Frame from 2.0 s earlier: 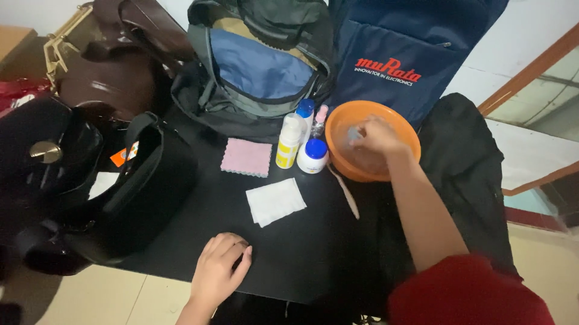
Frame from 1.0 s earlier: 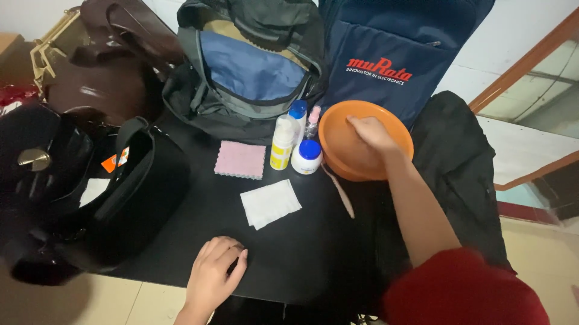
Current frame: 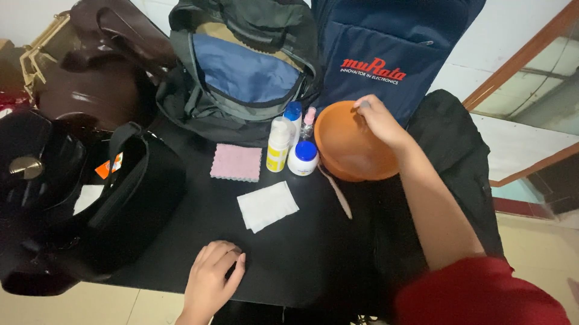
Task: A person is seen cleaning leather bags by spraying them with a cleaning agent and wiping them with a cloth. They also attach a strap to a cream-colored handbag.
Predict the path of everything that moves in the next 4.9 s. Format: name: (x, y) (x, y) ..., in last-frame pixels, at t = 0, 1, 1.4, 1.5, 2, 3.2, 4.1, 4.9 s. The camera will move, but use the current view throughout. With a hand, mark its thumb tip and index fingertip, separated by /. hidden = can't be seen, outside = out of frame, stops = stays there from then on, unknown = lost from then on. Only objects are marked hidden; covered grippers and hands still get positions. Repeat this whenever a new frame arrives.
gray and pink cloth: (365, 105) (361, 120) (362, 130) (362, 127) hidden hidden (381, 132) (398, 141)
plain black leather handbag: (123, 208) (123, 208) (123, 208) (123, 208) (123, 208) (123, 208) (92, 214) (147, 217)
left hand: (243, 257)/(240, 260) (243, 257)/(240, 260) (242, 259)/(240, 261) (242, 259)/(241, 260) (243, 259)/(241, 259) (230, 264)/(230, 264) (85, 252)/(48, 232) (123, 274)/(68, 230)
right hand: (361, 106)/(354, 109) (360, 108)/(355, 119) (363, 124)/(351, 127) (356, 116)/(361, 128) (358, 119)/(361, 131) (368, 106)/(379, 120) (381, 135)/(373, 125) (403, 139)/(397, 134)

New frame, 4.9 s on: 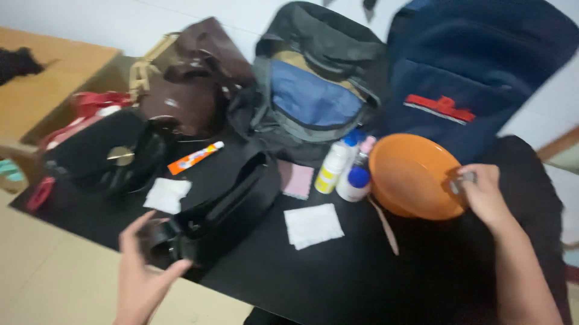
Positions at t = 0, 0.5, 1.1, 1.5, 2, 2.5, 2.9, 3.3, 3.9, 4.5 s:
gray and pink cloth: (461, 182) (454, 187) (439, 214) (410, 214) (404, 248) (436, 232) (454, 196) (453, 216) stops
plain black leather handbag: (215, 215) (231, 209) (231, 209) (231, 209) (231, 209) (231, 209) (231, 209) (231, 209) (232, 234) (234, 217)
left hand: (185, 263)/(151, 214) (138, 261)/(136, 227) (444, 204)/(441, 199) (405, 198)/(410, 203) (411, 259)/(417, 206) (355, 228)/(366, 222) (320, 247)/(332, 244) (196, 246)/(194, 228) (216, 292)/(203, 235) (154, 204)/(145, 202)
right hand: (465, 181)/(457, 175) (463, 189)/(465, 175) (451, 191)/(443, 184) (421, 227)/(432, 195) (415, 220)/(405, 210) (452, 222)/(446, 198) (476, 205)/(478, 186) (473, 220)/(482, 204) (262, 241)/(233, 215) (246, 224)/(232, 213)

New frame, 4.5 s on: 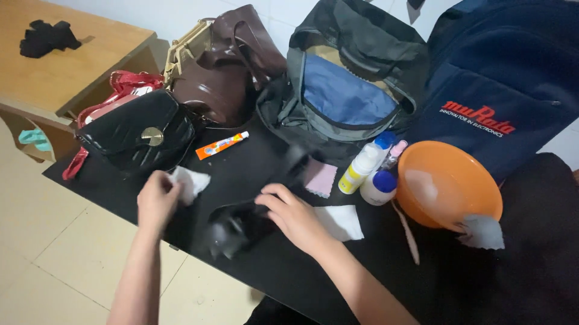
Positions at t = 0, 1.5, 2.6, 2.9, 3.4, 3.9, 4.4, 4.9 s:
plain black leather handbag: (258, 206) (214, 172) (214, 172) (209, 174) (158, 229) (141, 240) (144, 233) (175, 176)
small white wipe: (189, 183) (487, 200) (492, 200) stops
folded white wipe: (340, 222) (340, 222) (340, 222) (324, 224) (285, 182) (260, 153) (268, 153) (268, 153)
orange toothpaste tube: (222, 145) (222, 145) (222, 145) (222, 145) (222, 145) (222, 145) (217, 147) (285, 134)
left hand: (178, 185)/(170, 182) (221, 237)/(211, 214) (190, 209)/(132, 178) (193, 213)/(165, 186) (135, 265)/(99, 243) (108, 289)/(77, 267) (123, 283)/(81, 260) (160, 215)/(125, 197)
right hand: (269, 214)/(256, 202) (496, 192)/(496, 193) (390, 223)/(383, 213) (330, 216)/(324, 199) (283, 173)/(284, 171) (262, 144)/(255, 131) (232, 147)/(230, 144) (297, 144)/(295, 132)

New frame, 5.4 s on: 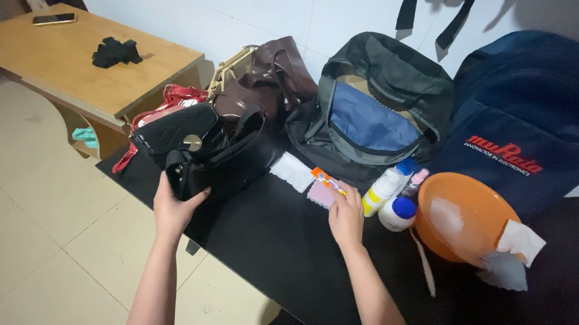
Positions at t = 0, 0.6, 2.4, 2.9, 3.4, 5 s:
plain black leather handbag: (222, 162) (205, 160) stops
cream handbag with strap: (230, 70) (230, 70) (233, 44) (223, 1) outside hidden
left hand: (210, 188)/(182, 172) (193, 191)/(148, 178) (215, 45)/(208, 48) outside/(189, 11) outside unknown
right hand: (335, 202)/(329, 191) (339, 236)/(334, 218) unknown

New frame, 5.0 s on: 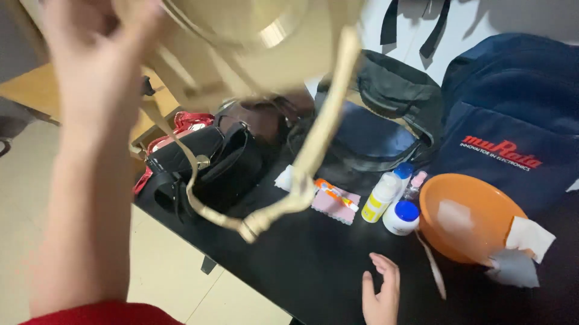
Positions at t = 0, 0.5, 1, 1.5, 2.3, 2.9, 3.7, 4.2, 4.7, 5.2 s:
cream handbag with strap: hidden (382, 276) (379, 290) (381, 305) (378, 321) outside outside outside (408, 324) (393, 313)
right hand: (370, 274)/(371, 256) (457, 284)/(454, 258) outside/(442, 289) outside/(438, 305) outside/(421, 311) outside/(487, 307) outside outside outside/(457, 321) outside/(459, 305)

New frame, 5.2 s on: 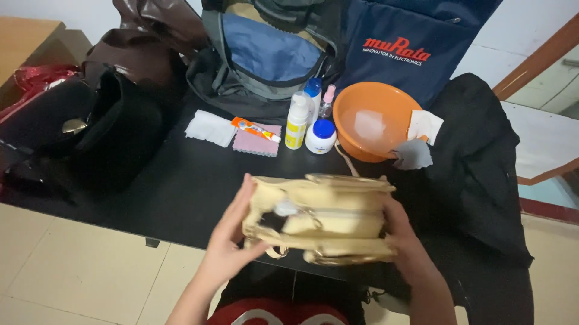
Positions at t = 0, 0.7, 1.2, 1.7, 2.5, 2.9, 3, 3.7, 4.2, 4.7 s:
cream handbag with strap: (317, 219) (249, 194) (228, 170) (253, 189) (282, 203) (281, 200) (282, 199) (282, 199) (273, 192) (277, 193)
left hand: (275, 243)/(256, 185) (198, 213)/(203, 205) (183, 207)/(186, 200) (203, 209)/(204, 202) (193, 229)/(200, 219) (199, 206)/(191, 241) (201, 212)/(188, 225) (169, 190)/(169, 190) (331, 221)/(332, 213) (339, 206)/(333, 211)
right hand: (373, 244)/(372, 195) (316, 226)/(325, 190) (298, 238)/(297, 251) (441, 251)/(432, 214) (423, 255)/(414, 254) (355, 298)/(352, 292) (350, 314)/(345, 300) (336, 229)/(352, 203) (363, 220)/(354, 212) (354, 223)/(345, 233)

